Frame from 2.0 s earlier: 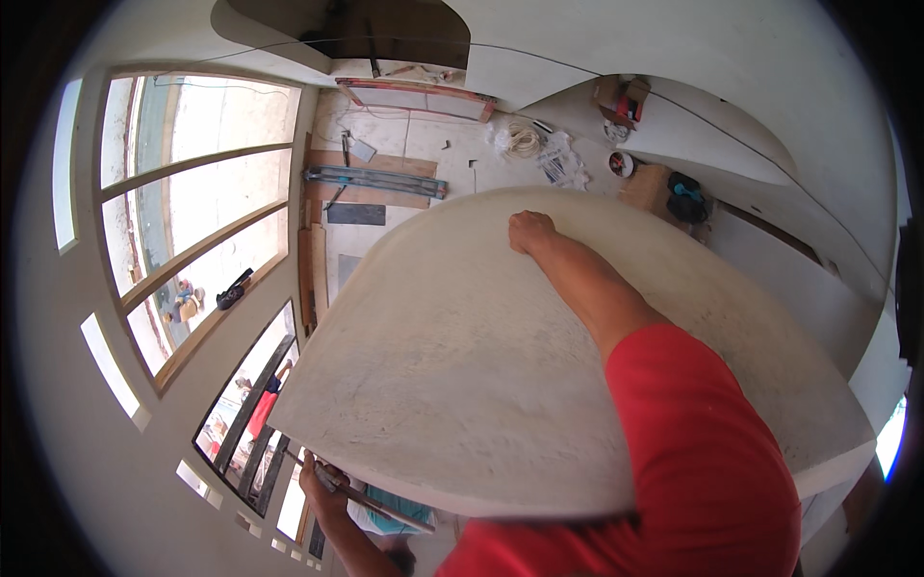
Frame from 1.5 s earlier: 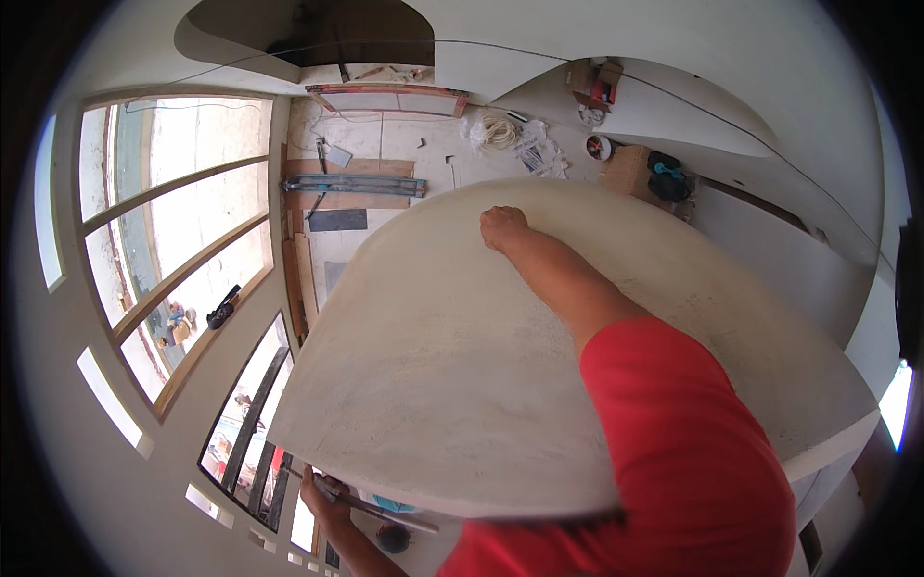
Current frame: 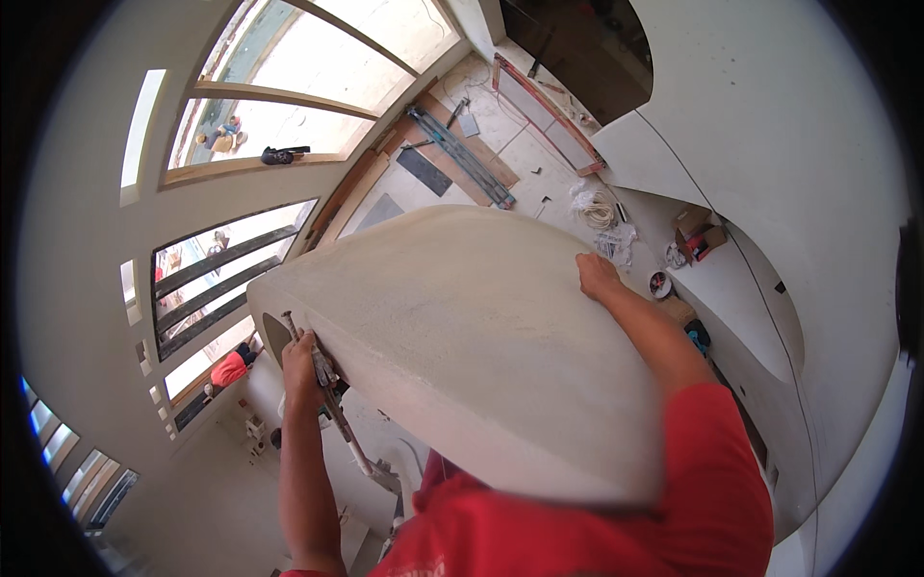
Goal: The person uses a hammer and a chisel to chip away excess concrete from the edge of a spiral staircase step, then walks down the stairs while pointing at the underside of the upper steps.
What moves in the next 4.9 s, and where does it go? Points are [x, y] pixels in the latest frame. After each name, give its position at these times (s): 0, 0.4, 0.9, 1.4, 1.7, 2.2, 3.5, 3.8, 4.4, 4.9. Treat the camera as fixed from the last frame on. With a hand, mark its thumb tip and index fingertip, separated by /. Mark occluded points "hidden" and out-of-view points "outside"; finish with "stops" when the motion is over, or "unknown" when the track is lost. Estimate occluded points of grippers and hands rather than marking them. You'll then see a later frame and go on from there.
bunch of long metal chisels and hand tools: [326, 387] [341, 372] [339, 312] [449, 448] [504, 473] [484, 458] [492, 449] [502, 448] stops
left hand: [308, 330]/[315, 340] [323, 321]/[331, 325] [325, 312]/[333, 305] [449, 448]/[459, 449] [499, 469]/[505, 468] [464, 454]/[473, 450] [471, 446]/[482, 440] [484, 443]/[492, 439] [480, 446]/[492, 443] [487, 449]/[499, 445]
right hand: [584, 274]/[581, 268] [541, 251]/[527, 236] [357, 264]/[336, 235] [360, 271]/[378, 234] [360, 254]/[384, 219] [365, 247]/[391, 211] [360, 237]/[390, 192] [361, 246]/[385, 203] [362, 241]/[386, 201] [364, 232]/[391, 195]

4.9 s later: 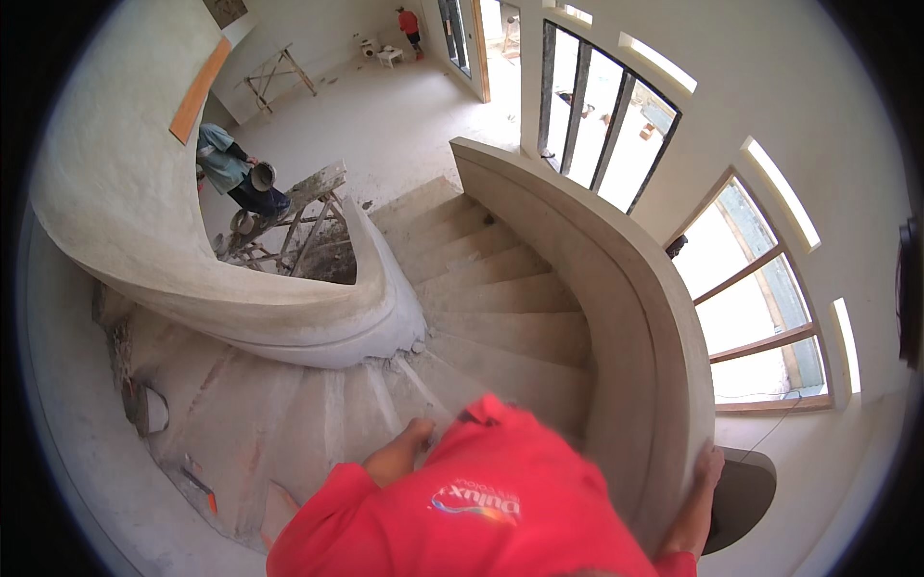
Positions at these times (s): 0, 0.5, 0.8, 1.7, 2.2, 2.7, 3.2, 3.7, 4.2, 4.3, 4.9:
bunch of long metal chisels and hand tools: [426, 440] [433, 391] [512, 346] [645, 340] [649, 320] [654, 314] [656, 305] [650, 294] [654, 295] stops
left hand: [433, 420]/[430, 430] [455, 388]/[445, 394] [535, 350]/[529, 348] [686, 350]/[672, 345] [681, 335]/[668, 334] [681, 324]/[671, 325] [681, 314]/[675, 318] [680, 306]/[671, 308] [682, 306]/[675, 308] stops
right hand: [711, 437]/[711, 448] [719, 449]/[718, 453] [709, 510]/[703, 508] outside outside stops

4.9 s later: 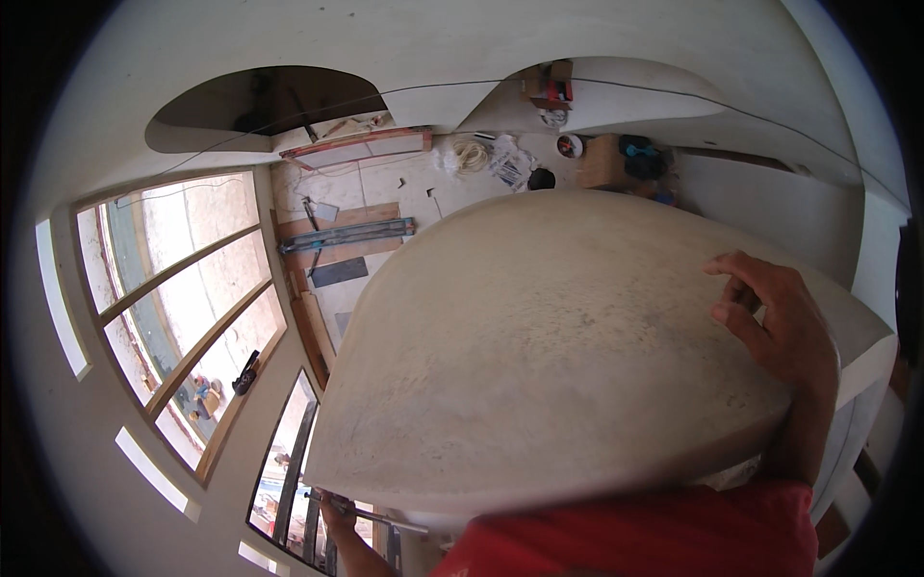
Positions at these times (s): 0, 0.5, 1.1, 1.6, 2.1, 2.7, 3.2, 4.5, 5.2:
right hand: [721, 310]/[719, 273] [722, 310]/[720, 272] [723, 310]/[720, 273] [723, 311]/[719, 275] [725, 311]/[720, 274] [724, 310]/[720, 275] [725, 308]/[722, 273] [837, 228]/[831, 210] [840, 227]/[832, 207]

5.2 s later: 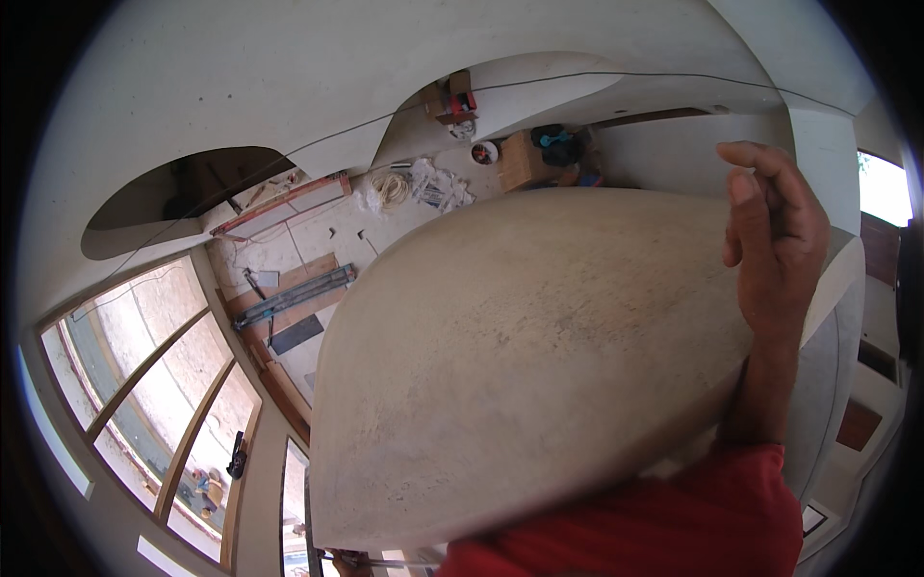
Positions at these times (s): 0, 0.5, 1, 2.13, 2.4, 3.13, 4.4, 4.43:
bunch of long metal chisels and hand tools: [372, 561] [373, 562] [372, 562] [420, 496] [457, 470] [562, 380] [536, 303] [539, 303]
left hand: [326, 544]/[342, 542] [322, 545]/[338, 540] [330, 549]/[334, 545] [409, 499]/[419, 490] [503, 440]/[506, 433] [556, 391]/[552, 385] [555, 309]/[541, 314] [558, 309]/[544, 314]
right hand: [739, 172]/[725, 151] [740, 166]/[726, 144] [764, 151]/[750, 131] [213, 234]/[208, 163] [270, 499]/[231, 491] [274, 477]/[253, 450] [600, 496]/[597, 495] [616, 492]/[612, 489]

